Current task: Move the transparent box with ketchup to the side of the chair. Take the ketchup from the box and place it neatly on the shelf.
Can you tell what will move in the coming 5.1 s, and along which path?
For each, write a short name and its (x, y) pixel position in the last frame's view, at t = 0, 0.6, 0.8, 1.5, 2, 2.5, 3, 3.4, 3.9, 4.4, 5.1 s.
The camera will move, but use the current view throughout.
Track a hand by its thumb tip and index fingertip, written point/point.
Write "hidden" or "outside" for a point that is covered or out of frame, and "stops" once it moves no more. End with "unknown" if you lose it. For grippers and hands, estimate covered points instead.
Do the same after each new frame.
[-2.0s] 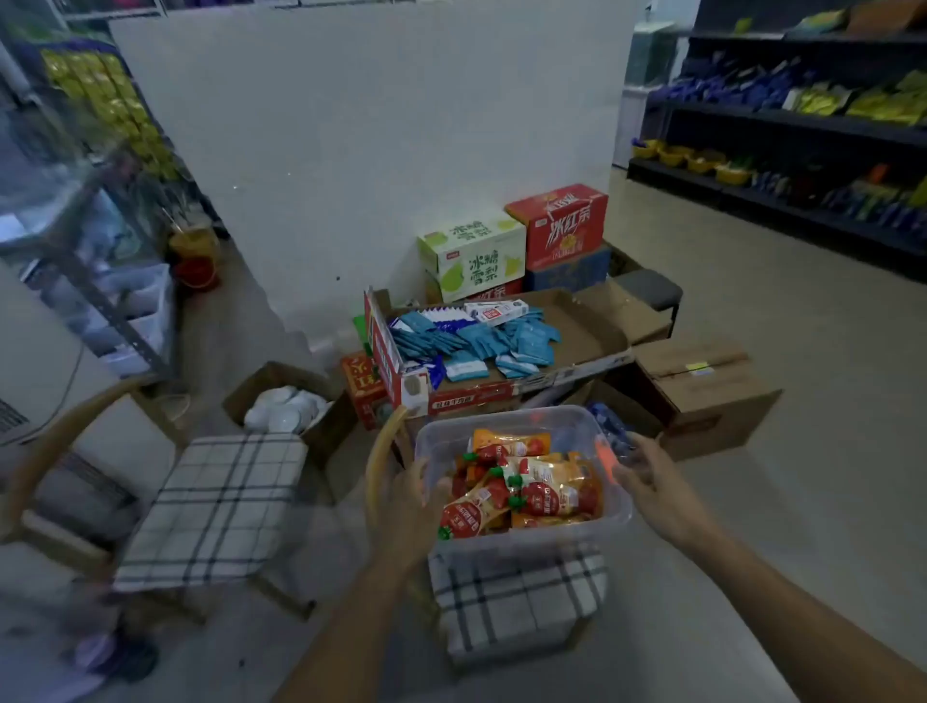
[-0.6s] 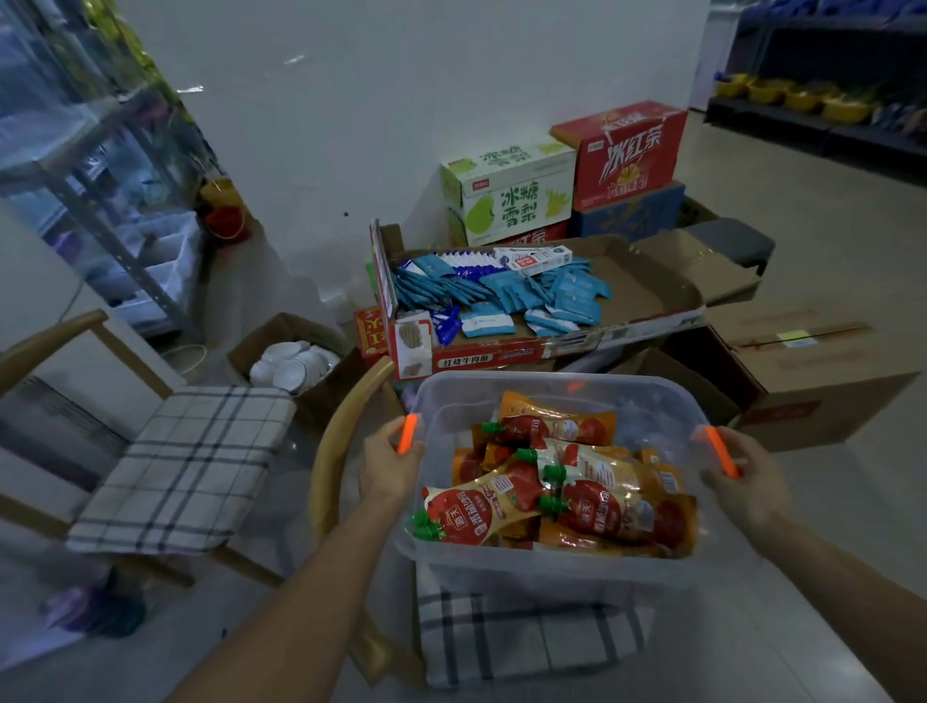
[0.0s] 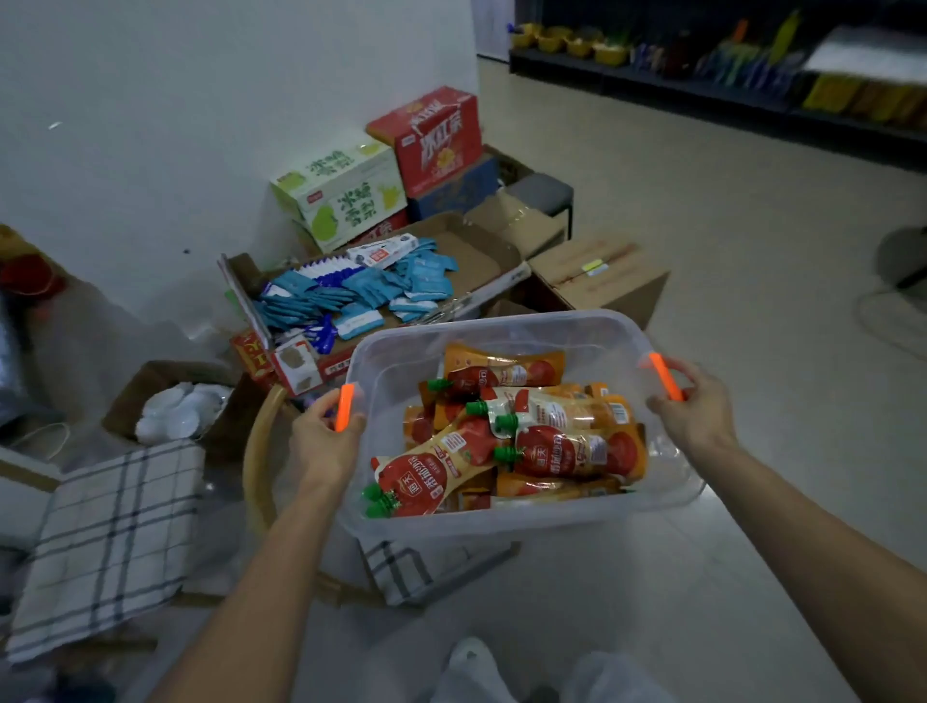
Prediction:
transparent plastic box with orange handles: (514, 428) (719, 373) (753, 325) (844, 149) (913, 81) outside outside outside outside outside outside
red ketchup pouch with green cap: (432, 471) (432, 471) (432, 471) (432, 471) (432, 471) (432, 471) (432, 471) (432, 471) (432, 471) (432, 471) outside
red ketchup pouch with green cap: (574, 452) (574, 452) (574, 452) (574, 452) (574, 452) (574, 452) (574, 452) (574, 452) (574, 452) (574, 452) outside
left hand: (361, 403)/(349, 388) (559, 328)/(541, 317) (608, 270)/(607, 272) (745, 100)/(732, 102) (820, 54)/(809, 53) outside outside outside outside outside outside
right hand: (651, 401)/(656, 361) (872, 373)/(892, 336) (896, 338)/(917, 304) outside outside outside outside outside outside outside outside

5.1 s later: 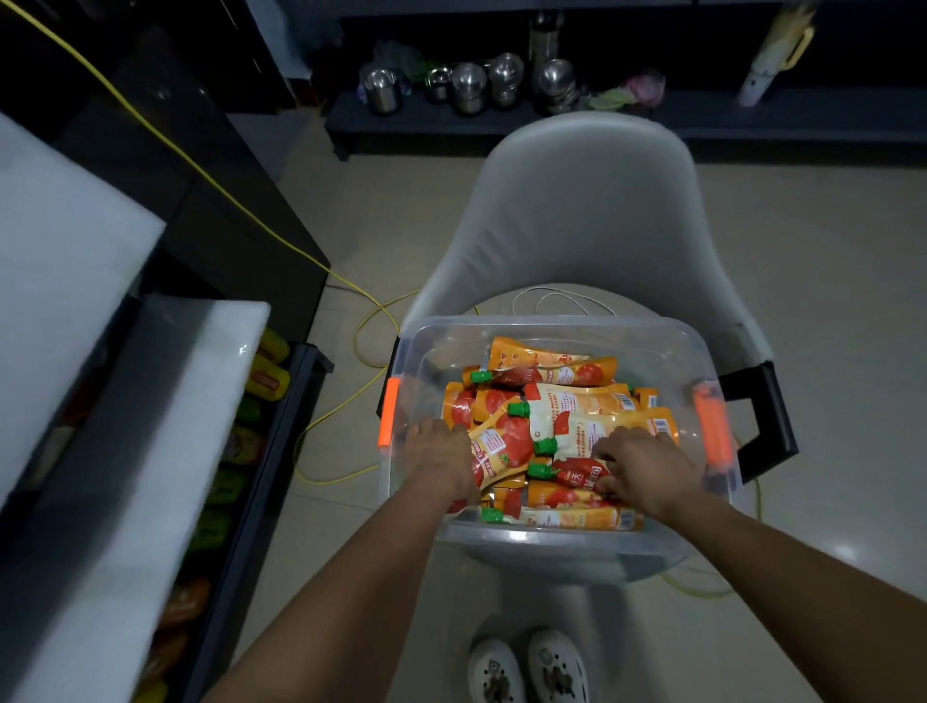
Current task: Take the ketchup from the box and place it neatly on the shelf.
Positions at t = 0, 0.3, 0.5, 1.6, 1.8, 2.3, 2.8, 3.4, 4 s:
red ketchup pouch with green cap: (492, 449) (489, 460) (460, 453) hidden hidden hidden hidden hidden hidden
red ketchup pouch with green cap: (582, 473) (598, 453) (613, 426) hidden hidden hidden hidden hidden hidden
left hand: (479, 497)/(457, 433) (473, 498)/(462, 447) (454, 483)/(435, 445) unknown
right hand: (592, 477)/(593, 452) (610, 458)/(608, 452) (615, 427)/(613, 415) unknown

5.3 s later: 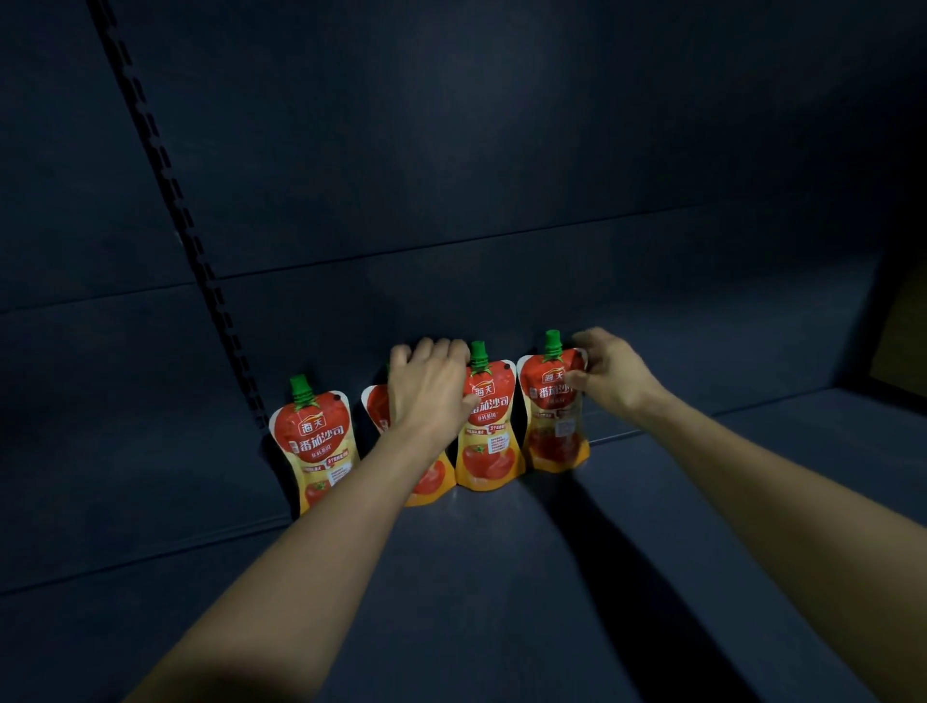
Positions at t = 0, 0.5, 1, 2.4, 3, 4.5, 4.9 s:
left hand: (479, 390)/(460, 352) (675, 529)/(610, 441) unknown
right hand: (564, 379)/(570, 342) (775, 550)/(788, 468) unknown

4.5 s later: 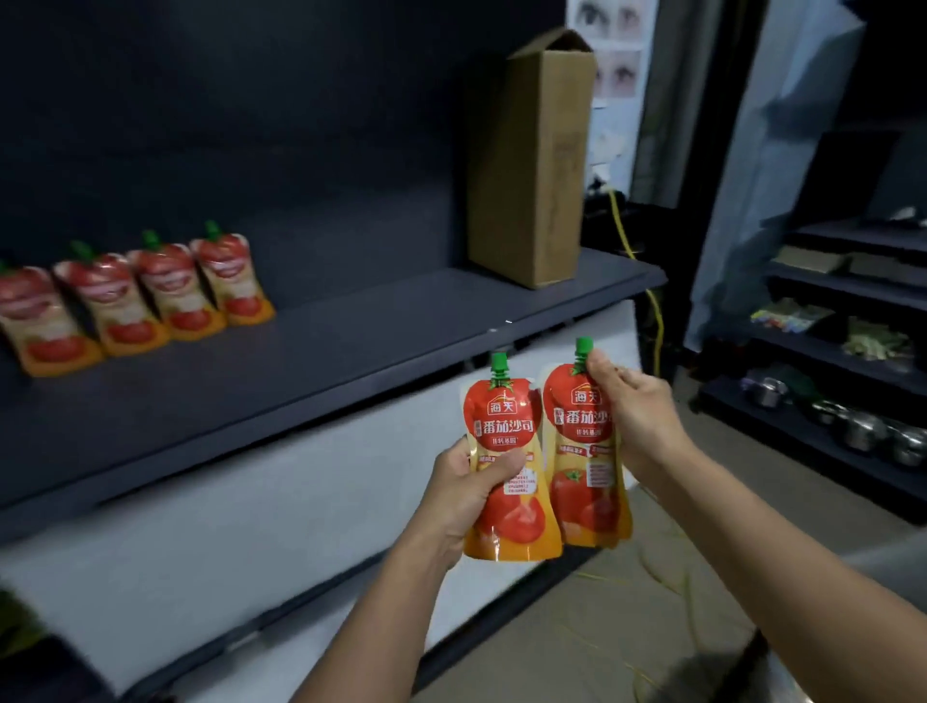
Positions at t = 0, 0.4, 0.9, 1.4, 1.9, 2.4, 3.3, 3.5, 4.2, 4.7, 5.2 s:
red ketchup pouch with green cap: (585, 452) (338, 336) (288, 308) (294, 268) (279, 267) stops
red ketchup pouch with green cap: (508, 467) (254, 373) (186, 327) (212, 298) (220, 292) (279, 278) (325, 255) stops
left hand: (528, 457)/(517, 444) (262, 346)/(265, 349) (192, 308)/(196, 304) (215, 282)/(212, 276) (221, 277)/(219, 273) (283, 260)/(277, 256) (279, 242)/(257, 212) (281, 243)/(257, 207) (386, 359)/(377, 339) (623, 534)/(617, 507) outside
right hand: (585, 355)/(571, 379) (339, 265)/(327, 280) (274, 281)/(272, 279) (288, 244)/(288, 249) (271, 245)/(272, 251) (286, 254)/(283, 259) (333, 237)/(330, 243) (333, 249)/(337, 244) (428, 353)/(428, 329) (670, 572)/(674, 551) outside

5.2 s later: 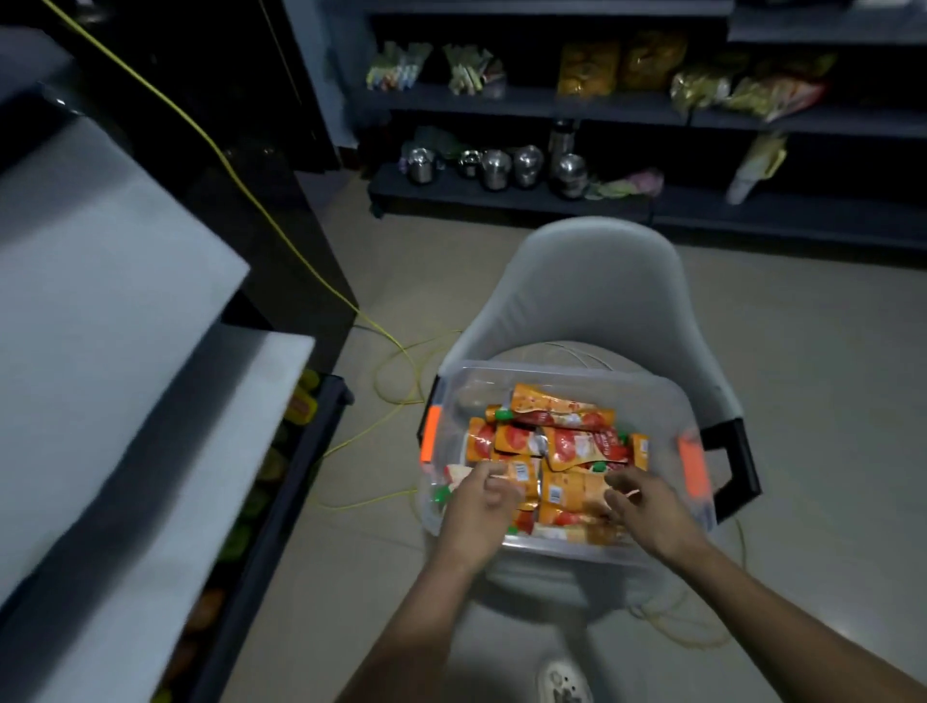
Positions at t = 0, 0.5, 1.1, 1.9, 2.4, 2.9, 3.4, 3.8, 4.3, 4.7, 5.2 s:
red ketchup pouch with green cap: (507, 480) (506, 483) (501, 456) outside hidden hidden hidden hidden hidden hidden hidden
red ketchup pouch with green cap: (558, 410) (544, 409) (571, 432) outside hidden hidden hidden hidden hidden hidden hidden
left hand: (519, 491)/(512, 473) (490, 501)/(481, 467) (509, 478)/(477, 468) outside unknown
right hand: (608, 497)/(606, 486) (568, 433)/(559, 409) (571, 446)/(563, 428) outside unknown

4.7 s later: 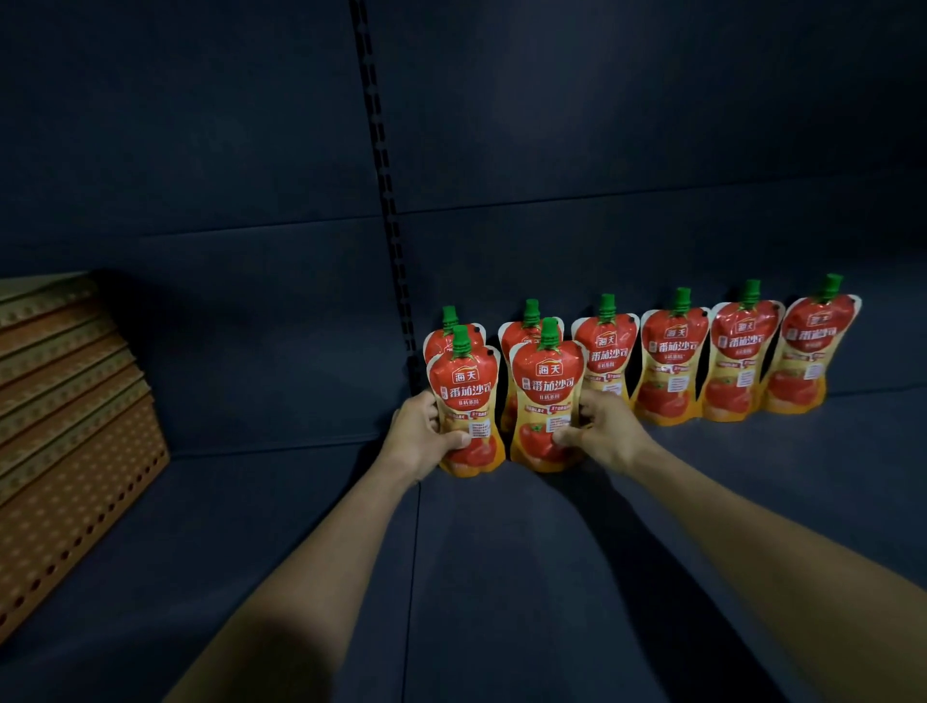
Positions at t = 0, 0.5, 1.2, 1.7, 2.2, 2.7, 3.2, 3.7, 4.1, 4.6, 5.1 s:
red ketchup pouch with green cap: (468, 410) (464, 407) (448, 398) (448, 398) hidden hidden hidden hidden hidden hidden hidden
red ketchup pouch with green cap: (547, 404) (540, 399) (538, 388) stops
left hand: (472, 442)/(458, 404) (465, 437)/(452, 402) (603, 597)/(550, 515) unknown
right hand: (552, 436)/(548, 406) (548, 430)/(543, 400) (676, 595)/(673, 533) unknown

